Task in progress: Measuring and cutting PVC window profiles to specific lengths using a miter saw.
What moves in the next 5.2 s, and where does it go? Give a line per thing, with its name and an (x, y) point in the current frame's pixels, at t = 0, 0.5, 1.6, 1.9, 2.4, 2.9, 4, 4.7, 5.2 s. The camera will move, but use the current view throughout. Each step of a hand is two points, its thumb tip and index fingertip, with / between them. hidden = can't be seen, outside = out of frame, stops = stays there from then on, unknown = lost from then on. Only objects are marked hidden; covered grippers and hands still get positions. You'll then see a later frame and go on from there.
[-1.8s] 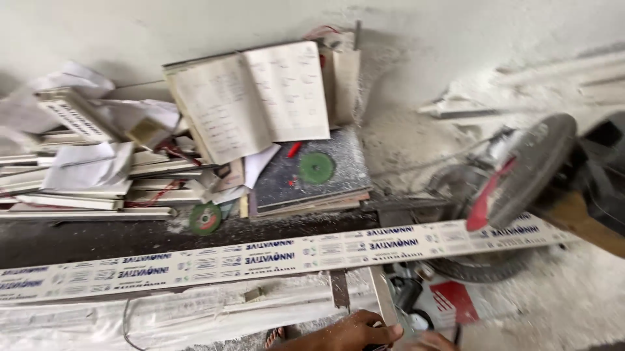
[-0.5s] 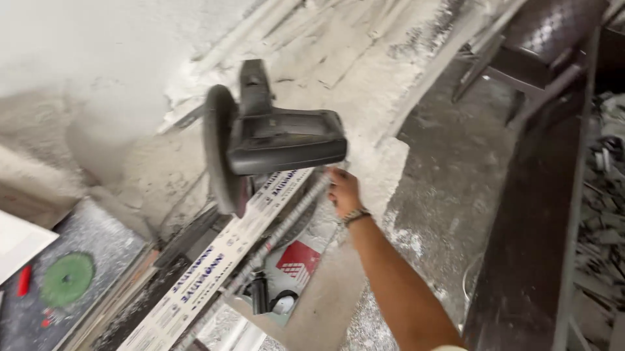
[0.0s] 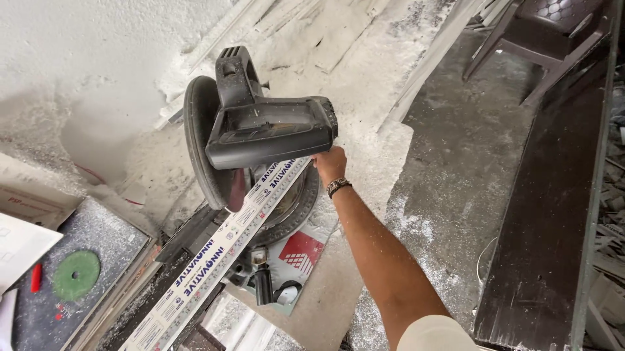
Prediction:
tape measure: (239, 244) (212, 284) outside outside outside outside outside outside outside
black marker with red end: hidden hidden (217, 312) (208, 320) (207, 324) (210, 322) (253, 341) outside outside
right hand: (315, 150)/(314, 159) (321, 149)/(318, 159) (194, 319)/(186, 319) (184, 325)/(178, 325) (182, 326)/(177, 326) (185, 324)/(180, 325) outside outside outside

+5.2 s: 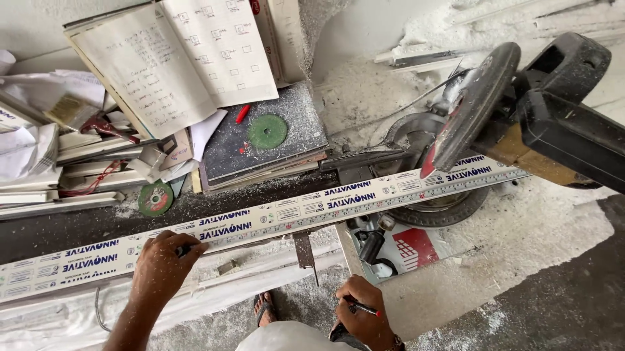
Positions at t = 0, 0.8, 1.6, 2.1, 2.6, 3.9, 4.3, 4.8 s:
white PVC profile with printed film: (273, 217) (273, 217) (270, 216) (310, 209) (335, 199) (355, 188) (355, 189) (362, 188)
tape measure: (184, 251) hidden (410, 300) stops
black marker with red end: (362, 307) outside (611, 292) (575, 98) (617, 46) (616, 29) (603, 42) (578, 78)
miter saw: (522, 117) (522, 117) (522, 117) (520, 109) (533, 91) (538, 90) (528, 94) (521, 103)
left hand: (207, 250)/(198, 248) (392, 296)/(383, 301) (248, 247)/(231, 207) (274, 234)/(259, 196) (327, 207)/(308, 174) (347, 199)/(338, 154) (346, 198)/(349, 154) (357, 197)/(352, 153)
right hand: (341, 301)/(344, 298) (457, 340)/(459, 336) (565, 250)/(585, 230) (535, 79)/(570, 106) (578, 50)/(605, 41) (580, 32)/(614, 26) (580, 36)/(612, 31) (552, 71)/(586, 60)

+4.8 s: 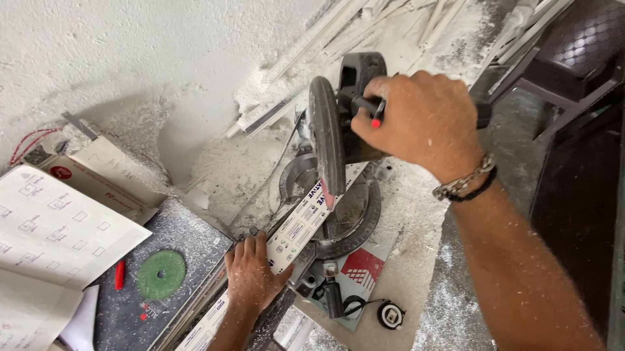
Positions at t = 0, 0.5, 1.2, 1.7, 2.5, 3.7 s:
black marker with red end: (379, 112) (382, 146) (381, 155) (382, 161) (382, 175) (381, 210)
miter saw: (356, 122) (357, 138) (358, 146) (357, 151) (363, 162) (365, 171)
right hand: (362, 117)/(375, 97) (362, 147)/(378, 135) (361, 158)/(379, 147) (360, 164)/(376, 148) (365, 173)/(378, 159) (366, 199)/(376, 185)

